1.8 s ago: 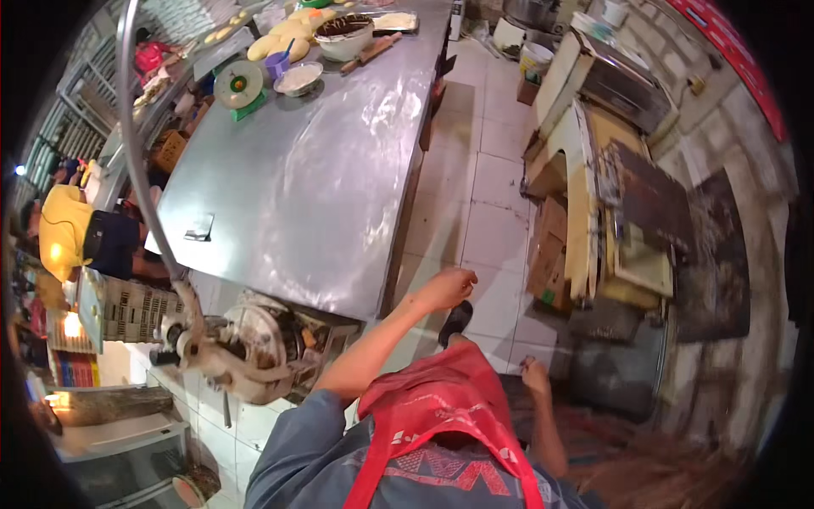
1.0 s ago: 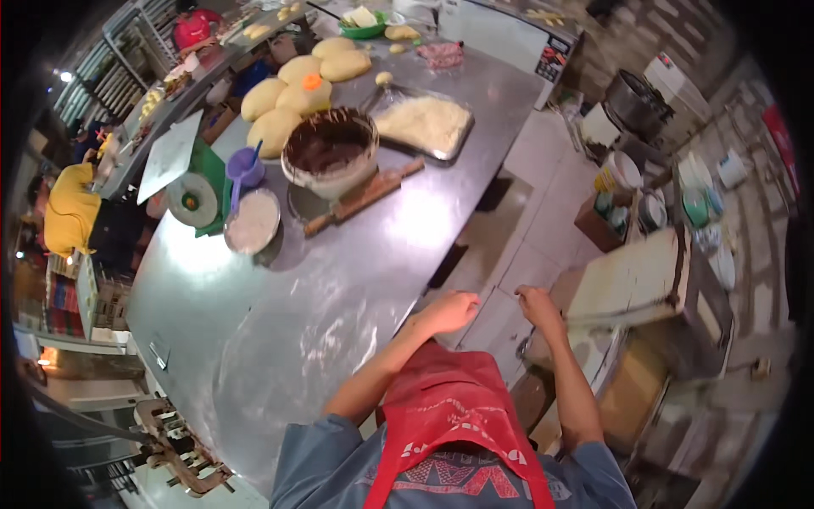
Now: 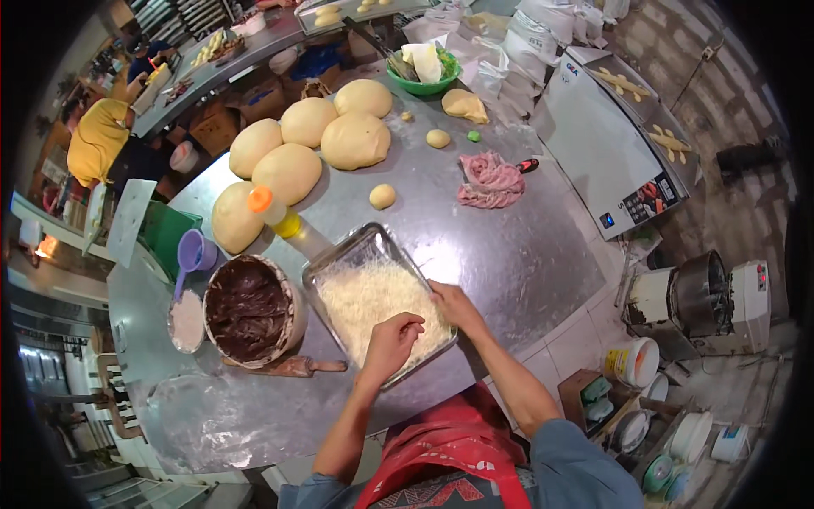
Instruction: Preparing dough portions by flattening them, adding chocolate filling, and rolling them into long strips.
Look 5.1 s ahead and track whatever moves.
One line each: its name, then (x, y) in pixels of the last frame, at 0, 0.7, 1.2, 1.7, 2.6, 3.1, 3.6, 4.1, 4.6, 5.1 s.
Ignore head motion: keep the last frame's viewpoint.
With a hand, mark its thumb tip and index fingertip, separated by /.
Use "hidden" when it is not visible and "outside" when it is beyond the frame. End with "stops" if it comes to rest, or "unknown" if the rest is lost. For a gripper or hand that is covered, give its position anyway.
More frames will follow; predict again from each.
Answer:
pink cloth: (490, 181) (484, 191) (486, 199) (479, 203) (478, 196) (491, 197) stops
medium dough portion: (382, 196) (382, 196) (382, 196) (371, 204) (364, 219) (497, 229) (491, 255) stops
small dough ball: (438, 139) (438, 139) (438, 139) (438, 139) (438, 139) (438, 139) (438, 139) (445, 140) (512, 158) (500, 184)
left hand: (414, 325)/(419, 320) (491, 252)/(492, 249) (464, 243)/(469, 238) (362, 203)/(342, 211) (354, 207)/(352, 211) (476, 230)/(473, 225) (453, 191)/(441, 173) (450, 151)/(438, 128) (504, 170)/(497, 154) (487, 218)/(481, 220)
right hand: (429, 296)/(427, 286) (481, 203)/(477, 189) (494, 167)/(490, 164) (505, 215)/(499, 205) (492, 218)/(488, 204) (494, 224)/(485, 219) (450, 144)/(445, 139) (444, 141)/(440, 134) (512, 155)/(507, 148) (578, 280)/(574, 280)

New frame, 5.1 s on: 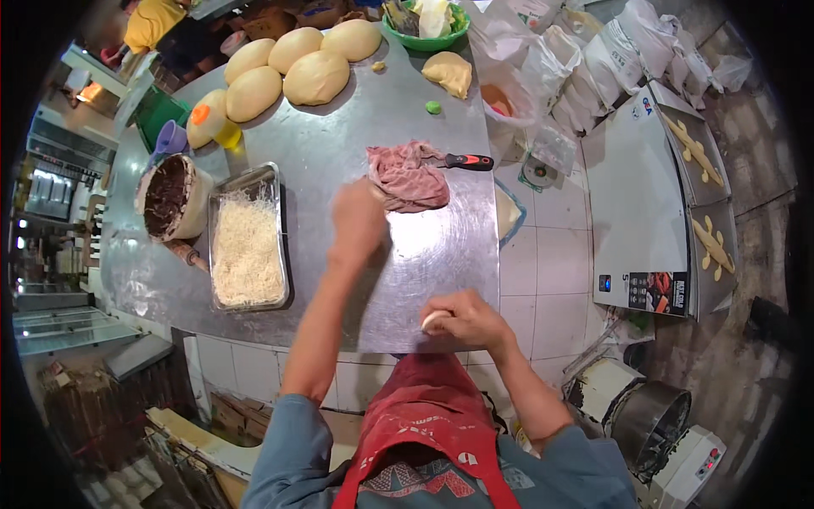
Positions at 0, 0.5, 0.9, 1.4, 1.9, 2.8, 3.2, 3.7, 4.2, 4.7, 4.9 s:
metal tray of grated cheese: (248, 238) (248, 238) (248, 238) (248, 238) (248, 238) (248, 238) (248, 238) (248, 238) (248, 238) (242, 243) (282, 235)
medium dough portion: (359, 239) (359, 239) (359, 239) (359, 239) (359, 239) (359, 239) (359, 239) (372, 245) (226, 314) (176, 330) (184, 314)
small dough ball: (402, 164) (373, 190) (401, 215) (408, 286) (308, 160) stops
tiny dough piece: (435, 321) (443, 286) (449, 260) (455, 228) (455, 228) (431, 249) (419, 248) (419, 245) stops
tiny dough piece: hidden hidden hidden hidden (475, 255) (472, 231) (466, 234) (464, 226) stops
left hand: (377, 200)/(370, 199) (369, 186)/(372, 185) (410, 227)/(408, 219) (429, 301)/(418, 313) (320, 160)/(322, 157) (441, 261)/(435, 247) (432, 254)/(427, 241) (388, 250)/(377, 238) (233, 310)/(234, 297) (177, 328)/(181, 321) (183, 314)/(186, 306)
right hand: (430, 325)/(429, 322) (436, 222)/(438, 203) (414, 228)/(406, 203) (433, 293)/(425, 281) (477, 257)/(475, 243) (472, 233)/(472, 225) (466, 235)/(469, 229) (419, 234)/(416, 225) (242, 301)/(242, 288) (208, 268)/(209, 263) (294, 197)/(296, 190)

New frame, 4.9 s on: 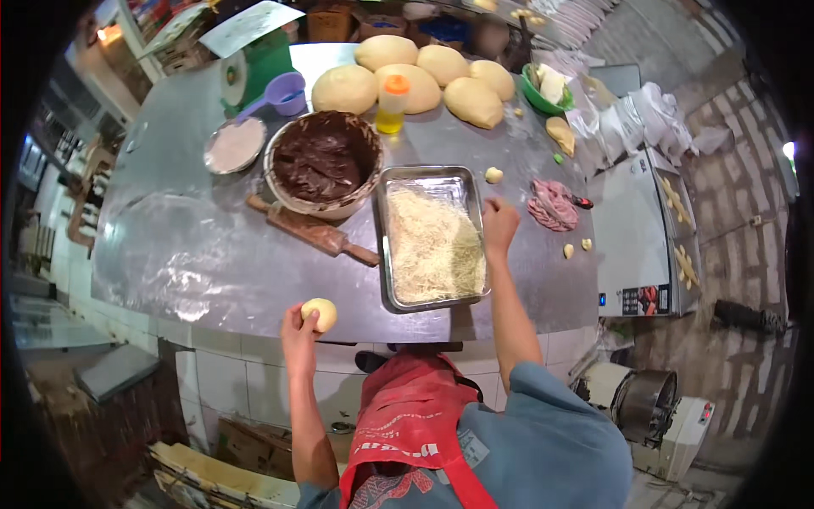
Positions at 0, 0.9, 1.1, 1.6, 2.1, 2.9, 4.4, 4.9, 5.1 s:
medium dough portion: (318, 314) (331, 322) (247, 298) (193, 278) (204, 255) (177, 472) outside outside outside
left hand: (312, 315)/(304, 306) (335, 326)/(319, 322) (253, 297)/(250, 295) (194, 298)/(196, 286) (203, 314)/(203, 305) outside outside outside outside
right hand: (489, 203)/(487, 198) (373, 261)/(363, 259) (320, 266)/(312, 266) (213, 271)/(193, 254) (213, 256)/(211, 239) (169, 468)/(168, 460) outside outside outside

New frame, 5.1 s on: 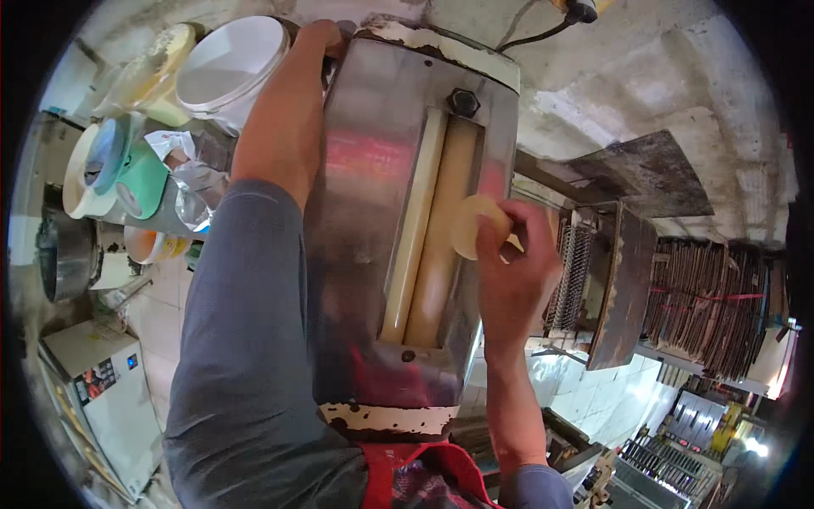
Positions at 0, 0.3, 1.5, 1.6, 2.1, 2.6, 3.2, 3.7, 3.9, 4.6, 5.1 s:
medium dough portion: (480, 228) (461, 223) (429, 221) (433, 228) (442, 246) (446, 254) (556, 262) (446, 243) (436, 238) (470, 260) (482, 267)
black adjustment knob of the dough sheeter: (333, 53) (318, 60) (304, 63) (312, 66) hidden hidden (317, 66) hidden hidden hidden hidden
left hand: (331, 47)/(326, 43) (322, 46)/(318, 43) (326, 62)/(316, 70) (329, 61)/(318, 67) (326, 45)/(322, 44) (308, 55)/(298, 58) (326, 54)/(319, 57) (317, 49)/(314, 50) (327, 42)/(324, 41) (259, 20)/(260, 18) (291, 43)/(287, 39)
right hand: (486, 218)/(500, 206) (469, 216)/(482, 205) (432, 235)/(443, 211) (450, 233)/(460, 211) (490, 260)/(488, 255) (468, 253)/(469, 255) (578, 264)/(600, 246) (466, 249)/(478, 235) (454, 251)/(460, 241) (438, 246)/(442, 245) (491, 267)/(497, 267)

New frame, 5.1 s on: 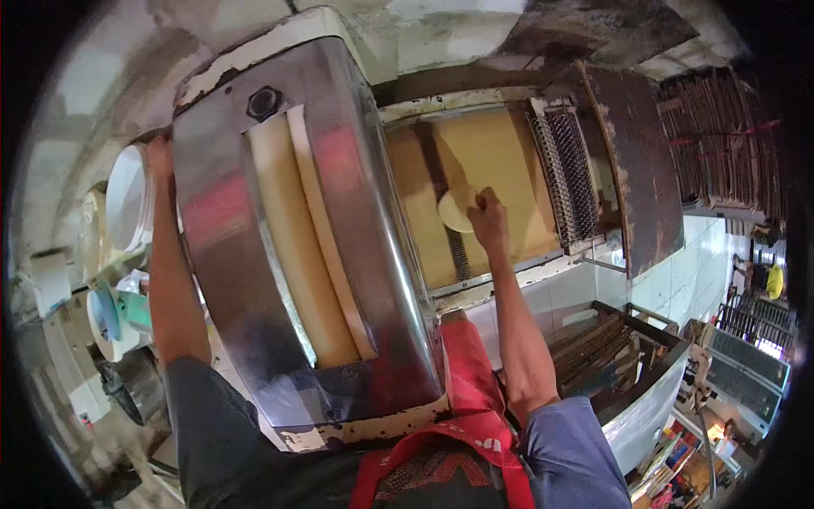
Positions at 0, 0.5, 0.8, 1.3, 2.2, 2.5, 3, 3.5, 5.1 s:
medium dough portion: (460, 210) (408, 255) (366, 273) (322, 237) (427, 218) (442, 216) (452, 195) (650, 297) (630, 421)
black adjustment knob of the dough sheeter: hidden (128, 203) (128, 203) (203, 131) hidden hidden hidden hidden hidden
left hand: (173, 133)/(171, 130) (369, 258)/(387, 212) (232, 171)/(232, 142) (211, 110)/(209, 111) (147, 190)/(142, 177) (159, 316)/(148, 290) (461, 333)/(464, 311) (635, 262)/(633, 262) (405, 112)/(408, 101)
right hand: (470, 205)/(477, 202) (455, 265)/(486, 239) (365, 256)/(372, 208) (336, 220)/(335, 197) (438, 202)/(440, 199) (435, 199)/(434, 198) (468, 181)/(472, 180) (672, 327)/(678, 321) (632, 306)/(631, 304)

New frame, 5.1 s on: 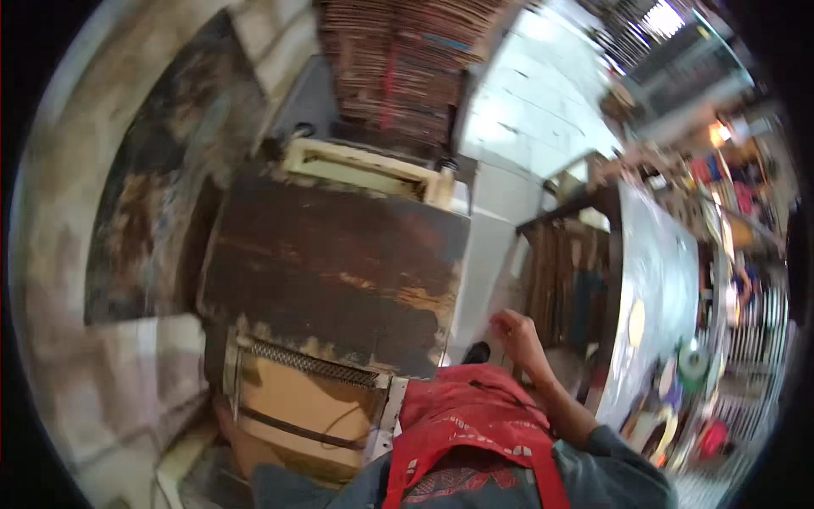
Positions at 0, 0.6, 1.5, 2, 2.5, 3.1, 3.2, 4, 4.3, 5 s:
medium dough portion: (636, 322) (636, 322) (650, 329) (675, 319) (675, 319) (663, 319) (659, 320) (656, 331) (657, 326) (656, 323)
wooden rolling pin: hidden (638, 429) (636, 401) (647, 320) (638, 346) (648, 374) stops
left hand: (232, 379)/(225, 369) (197, 242)/(191, 231) (633, 312)/(631, 306) (627, 281)/(624, 276) (646, 287)/(645, 285) (636, 306)/(636, 305) (635, 307)/(634, 306) (626, 313)/(629, 317) (621, 322)/(624, 324) (625, 312)/(629, 306)
right hand: (500, 323)/(499, 320) (544, 373)/(543, 371) (599, 434)/(599, 432) (627, 358)/(633, 353) (618, 382)/(623, 379) (633, 337)/(632, 336) (630, 336)/(628, 335) (623, 338)/(624, 340) (624, 336)/(625, 338) (620, 345)/(621, 347)

